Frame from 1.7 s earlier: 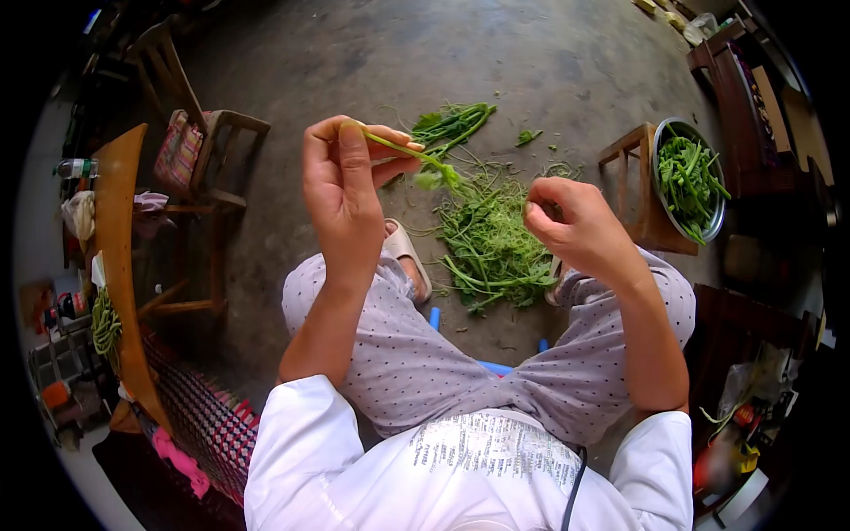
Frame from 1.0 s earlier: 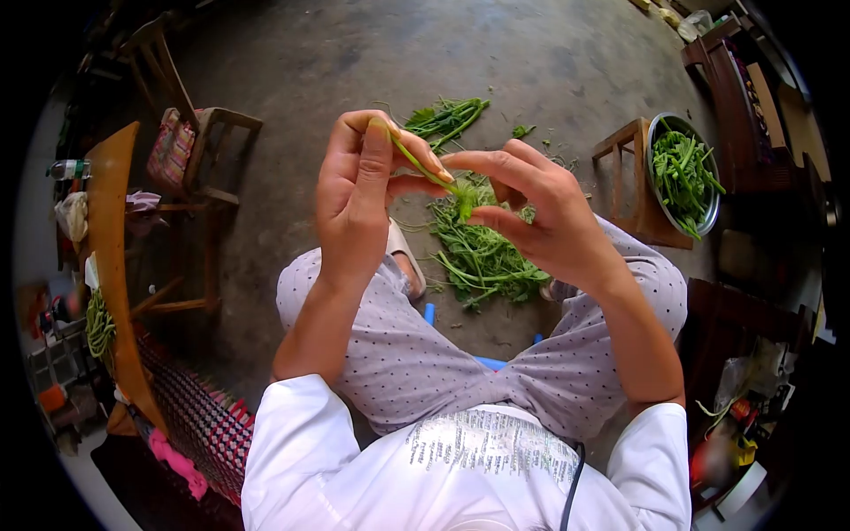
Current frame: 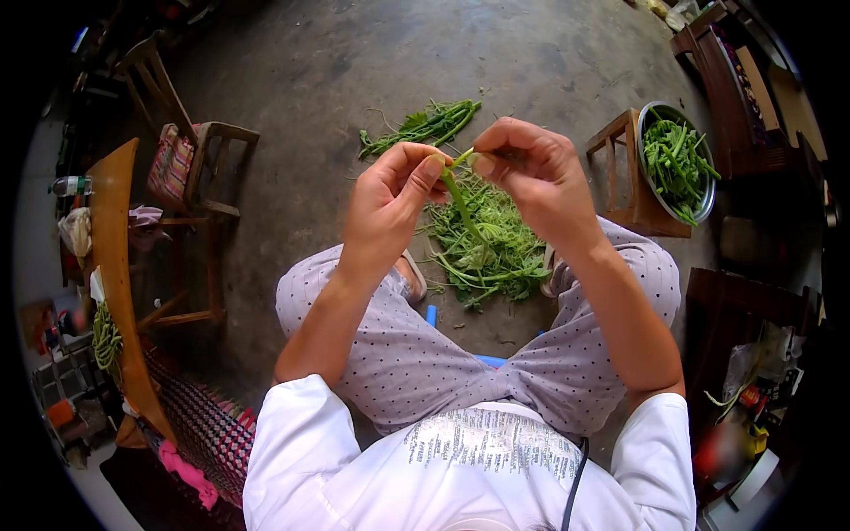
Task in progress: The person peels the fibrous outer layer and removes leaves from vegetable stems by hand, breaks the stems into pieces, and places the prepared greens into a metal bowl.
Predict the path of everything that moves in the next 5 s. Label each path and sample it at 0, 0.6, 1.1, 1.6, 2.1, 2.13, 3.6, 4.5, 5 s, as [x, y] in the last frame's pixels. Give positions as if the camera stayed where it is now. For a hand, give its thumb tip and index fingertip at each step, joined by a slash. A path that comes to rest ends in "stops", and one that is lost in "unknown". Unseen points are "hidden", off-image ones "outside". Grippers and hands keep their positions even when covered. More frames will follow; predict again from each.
short leafy green vegetable shoot: [458, 196] [426, 170] [469, 201] [471, 184] [454, 170] [453, 171] [473, 191] [447, 154] [468, 161]
left hand: [438, 160]/[447, 161] [351, 134]/[370, 129] [421, 173]/[431, 145] [439, 187]/[448, 172] [427, 149]/[444, 140] [419, 146]/[437, 137] [467, 190]/[468, 183] [412, 133]/[418, 141] [430, 132]/[446, 140]
right hand: [479, 163]/[482, 162] [461, 210]/[454, 186] [475, 203]/[464, 199] [484, 197]/[489, 191] [471, 186]/[478, 177] [471, 188]/[478, 179] [485, 174]/[495, 168] [518, 208]/[519, 195] [541, 193]/[530, 182]

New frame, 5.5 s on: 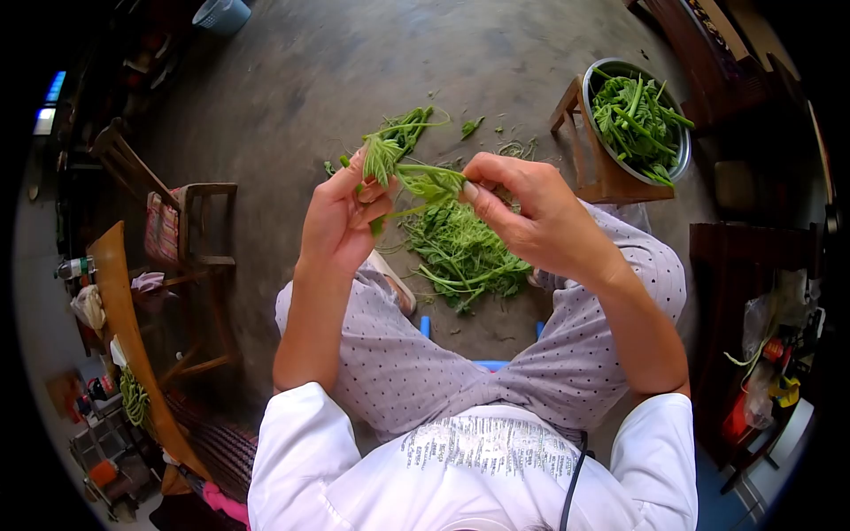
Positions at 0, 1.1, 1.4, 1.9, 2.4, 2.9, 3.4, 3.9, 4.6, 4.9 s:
short leafy green vegetable shoot: [405, 173] [659, 112] [642, 107] hidden hidden hidden hidden hidden hidden hidden
long thick green stem with leaves: hidden hidden hidden [402, 146] [392, 148] [409, 185] [381, 215] [393, 219] [374, 221] [351, 222]
left hand: [362, 154]/[375, 156] [668, 88]/[665, 88] [643, 81]/[635, 63] [395, 164]/[390, 155] [391, 157]/[384, 157] [403, 202]/[411, 181] [374, 227]/[388, 210] [403, 277]/[413, 262] [383, 251]/[397, 224] [350, 227]/[366, 205]
right hand: [471, 195]/[473, 188] [500, 255]/[499, 250] [487, 252]/[485, 250] [469, 210]/[460, 195] [483, 233]/[473, 220] [420, 192]/[418, 189] [408, 202]/[412, 194] [413, 121]/[403, 85] [405, 205]/[382, 193] [396, 241]/[371, 234]

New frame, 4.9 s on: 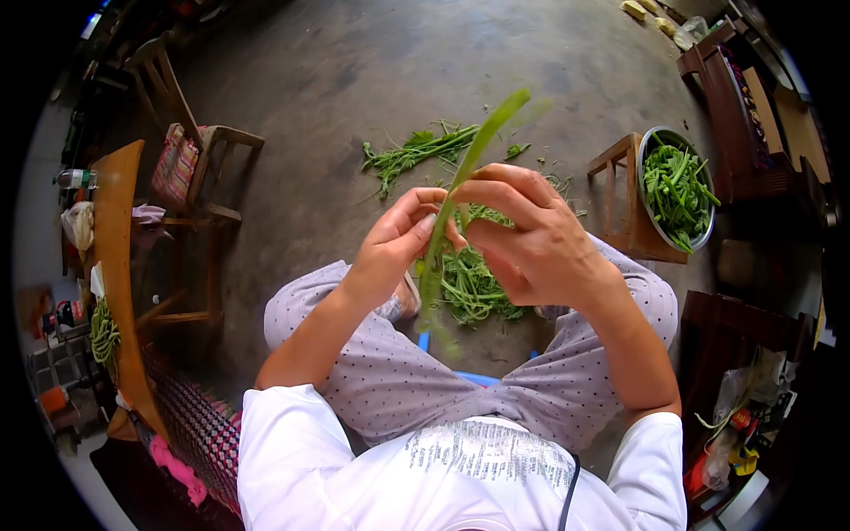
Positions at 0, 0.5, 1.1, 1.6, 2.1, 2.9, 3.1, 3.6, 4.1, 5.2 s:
long thick green stem with leaves: [445, 212] [441, 211] [398, 191] [325, 176] [307, 173] [439, 192] [441, 198] [440, 198] [441, 213] [472, 222]
left hand: [437, 217]/[453, 199] [429, 203]/[457, 197] [382, 174]/[395, 169] [257, 151]/[261, 140] [260, 156]/[267, 139] [428, 188]/[448, 172] [434, 192]/[449, 177] [441, 198]/[451, 185] [442, 207]/[453, 207] [470, 238]/[482, 232]
right hand: [492, 244]/[477, 231] [457, 254]/[450, 249] [466, 275]/[456, 276] [507, 273]/[506, 268] [489, 264]/[500, 258] [464, 215]/[462, 201] [463, 219]/[461, 205] [457, 218]/[459, 204] [573, 130]/[551, 119] [524, 144]/[511, 167]

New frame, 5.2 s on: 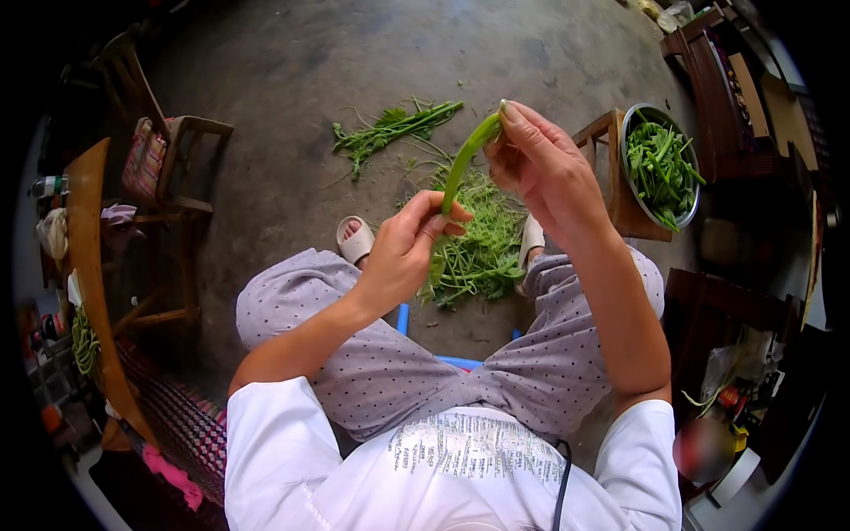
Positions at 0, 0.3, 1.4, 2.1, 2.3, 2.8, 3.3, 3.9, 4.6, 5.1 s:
long thick green stem with leaves: [448, 199] [449, 199] [418, 213] [461, 220] [455, 216] [392, 204] [370, 179] [271, 165] [343, 183] [384, 192]
left hand: [445, 217]/[459, 210] [447, 214]/[461, 207] [412, 185]/[431, 177] [456, 227]/[480, 230] [451, 219]/[475, 225] [383, 162]/[405, 163] [340, 144]/[361, 136] [216, 137]/[231, 123] [310, 149]/[322, 132] [367, 171]/[371, 156]
right hand: [505, 111]/[490, 137] [493, 114]/[479, 137] [437, 225]/[447, 224] [481, 145]/[499, 153] [471, 169]/[488, 173] [436, 261]/[446, 257] [424, 230]/[439, 229] [545, 267]/[543, 266] [482, 212]/[479, 189] [467, 203]/[465, 190]

